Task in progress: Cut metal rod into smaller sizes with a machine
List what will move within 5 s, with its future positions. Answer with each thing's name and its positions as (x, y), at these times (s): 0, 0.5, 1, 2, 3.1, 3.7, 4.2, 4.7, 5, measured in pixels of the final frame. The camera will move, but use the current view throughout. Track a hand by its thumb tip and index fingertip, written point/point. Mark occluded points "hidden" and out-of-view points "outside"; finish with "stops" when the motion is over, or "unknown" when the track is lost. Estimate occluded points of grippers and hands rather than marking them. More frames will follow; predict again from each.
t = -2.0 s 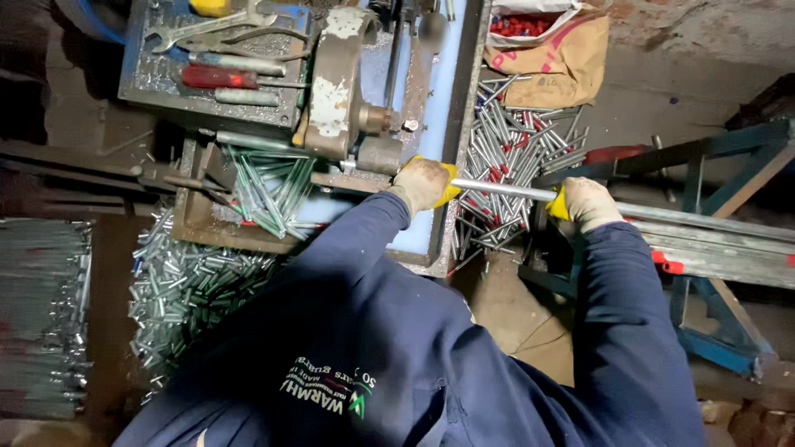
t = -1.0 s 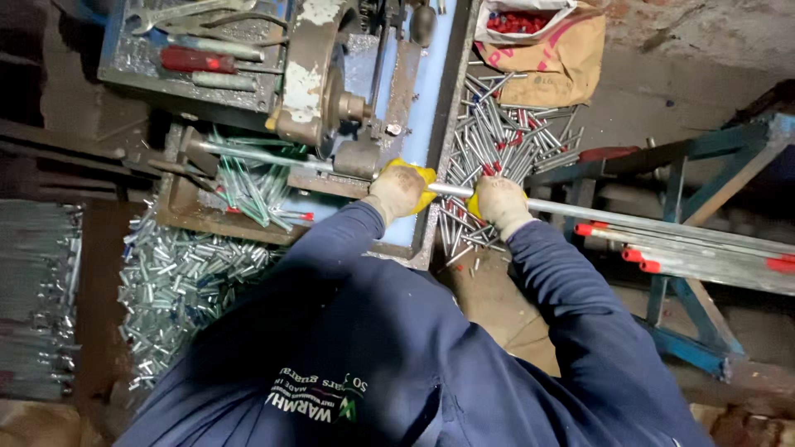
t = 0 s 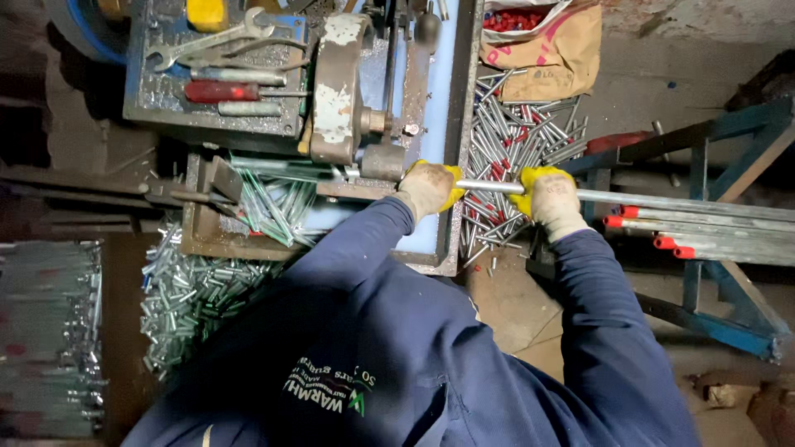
long silver metal rod with red bands: (507, 187) (530, 197) (525, 194) (549, 198) (516, 194) (534, 187) (531, 195) (519, 188) (543, 187)
right hand: (522, 192)/(527, 187) (564, 202)/(571, 200) (570, 195)/(572, 202) (588, 210)/(590, 206) (499, 187)/(500, 193) (557, 196)/(571, 183) (569, 198)/(572, 200) (562, 196)/(566, 196) (595, 196)/(602, 193)

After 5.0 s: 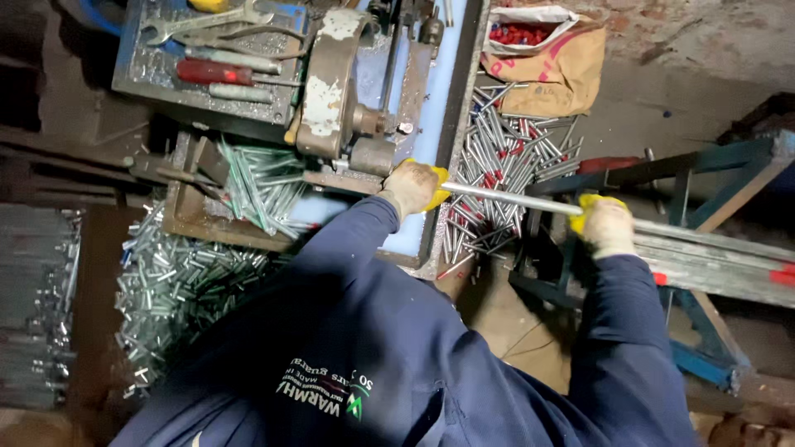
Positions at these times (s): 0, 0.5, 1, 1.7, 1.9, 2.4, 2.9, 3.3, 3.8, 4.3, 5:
long silver metal rod with red bands: (532, 202) (525, 211) (532, 215) (502, 207) (502, 203) (518, 205) (518, 210) (508, 205) (543, 208) (534, 221) (506, 209)
left hand: (446, 191)/(436, 186) (448, 207)/(442, 192) (445, 205)/(434, 198) (448, 201)/(437, 197) (447, 198)/(436, 192) (446, 200)/(434, 193) (448, 204)/(437, 196) (446, 202)/(434, 193) (451, 200)/(437, 191) (448, 213)/(433, 204) (442, 202)/(435, 197)
right hand: (580, 216)/(588, 214) (541, 216)/(538, 215) (483, 208)/(483, 212) (486, 196)/(486, 203) (490, 190)/(492, 199) (541, 217)/(559, 208) (553, 223)/(556, 220) (547, 209)/(551, 215) (590, 220)/(593, 220) (484, 216)/(486, 214) (468, 195)/(475, 201)

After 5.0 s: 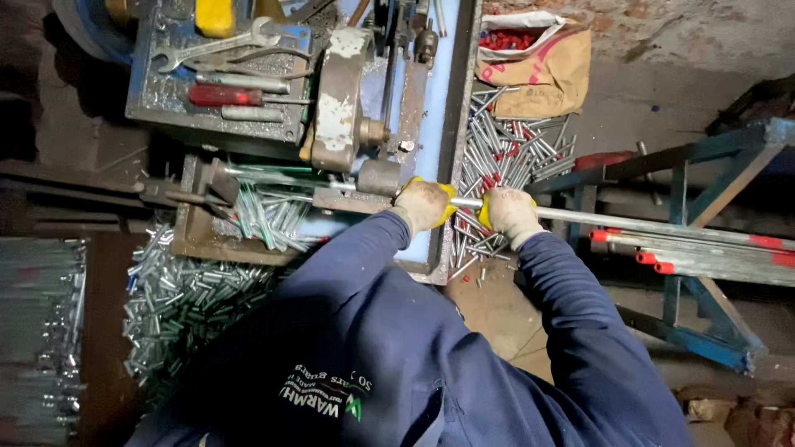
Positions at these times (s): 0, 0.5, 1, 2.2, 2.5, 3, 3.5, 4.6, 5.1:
long silver metal rod with red bands: (515, 209) (501, 199) (522, 213) (523, 196) (541, 210) (537, 214) (510, 208) (524, 215) (520, 205)
right hand: (477, 197)/(484, 202) (498, 202)/(509, 198) (552, 221)/(559, 221) (570, 203)/(571, 199) (593, 215)/(594, 222) (488, 206)/(491, 208) (490, 198)/(492, 205) (566, 224)/(571, 221) (564, 212)/(565, 215)

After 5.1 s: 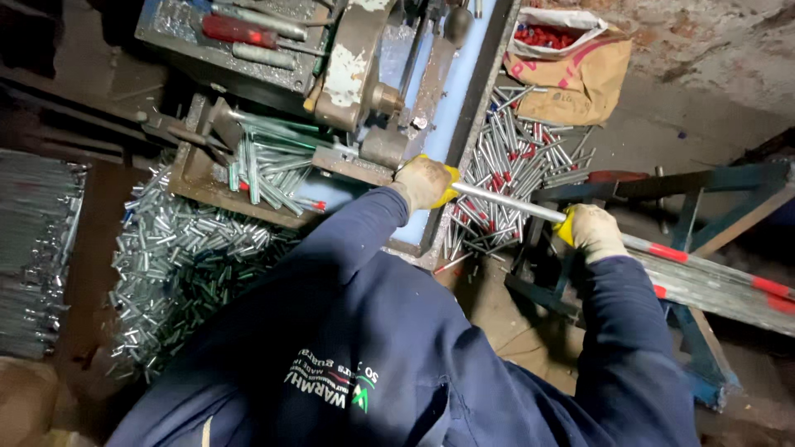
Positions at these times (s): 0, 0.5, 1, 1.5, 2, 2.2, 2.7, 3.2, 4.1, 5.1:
long silver metal rod with red bands: (519, 205) (521, 196) (530, 209) (517, 207) (491, 195) (492, 191) (518, 211) (514, 203) (542, 210) (498, 199)
right hand: (562, 219)/(563, 222) (557, 213)/(566, 209) (552, 225)/(549, 213) (496, 199)/(497, 199) (493, 195)/(501, 195) (495, 196)/(508, 195) (541, 227)/(554, 223) (551, 212)/(549, 215) (592, 225)/(598, 226) (492, 189)/(496, 196)

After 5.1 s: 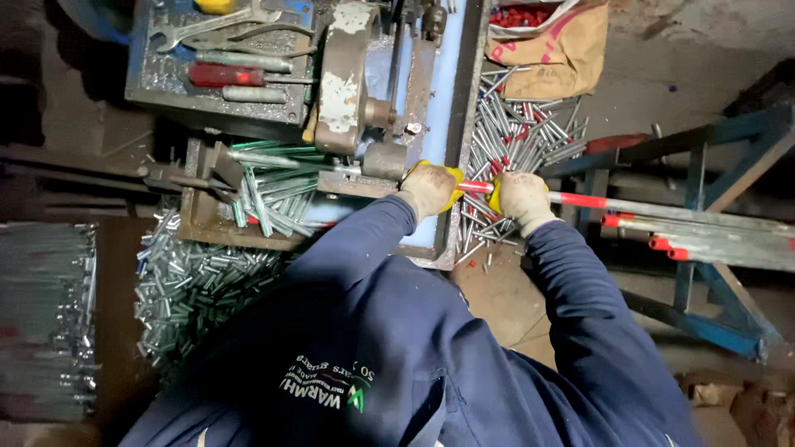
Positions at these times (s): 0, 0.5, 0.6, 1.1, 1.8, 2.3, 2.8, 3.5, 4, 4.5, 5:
long silver metal rod with red bands: (507, 191) (504, 179) (508, 181) (512, 204) (507, 183) (547, 197) (472, 191) (460, 183) (469, 178) (467, 187) (480, 176)
right hand: (500, 183)/(504, 189) (508, 189)/(522, 181) (523, 195)/(542, 180) (554, 213)/(558, 216) (562, 182)/(563, 189) (598, 202)/(599, 206) (491, 193)/(494, 195) (489, 171)/(494, 179) (540, 194)/(556, 183) (550, 192)/(552, 200) (556, 177)/(555, 186)

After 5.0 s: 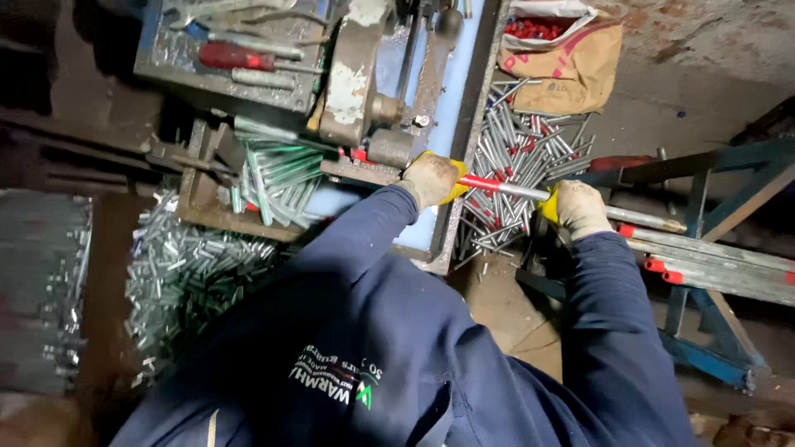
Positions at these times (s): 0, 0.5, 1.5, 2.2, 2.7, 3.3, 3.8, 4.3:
long silver metal rod with red bands: (484, 184) (536, 208) (415, 177) (420, 174) (410, 190) (413, 177) (469, 185) (353, 172)
left hand: (466, 191)/(452, 181) (469, 199)/(455, 188) (464, 195)/(453, 189) (464, 191)/(450, 180) (461, 206)/(445, 199) (461, 194)/(448, 185) (462, 192)/(444, 179) (472, 200)/(468, 165)
right hand: (559, 191)/(558, 200) (596, 221)/(600, 221) (500, 191)/(501, 197) (530, 203)/(541, 191) (535, 223)/(536, 220) (543, 195)/(542, 201) (540, 206)/(545, 202) (433, 196)/(440, 187)

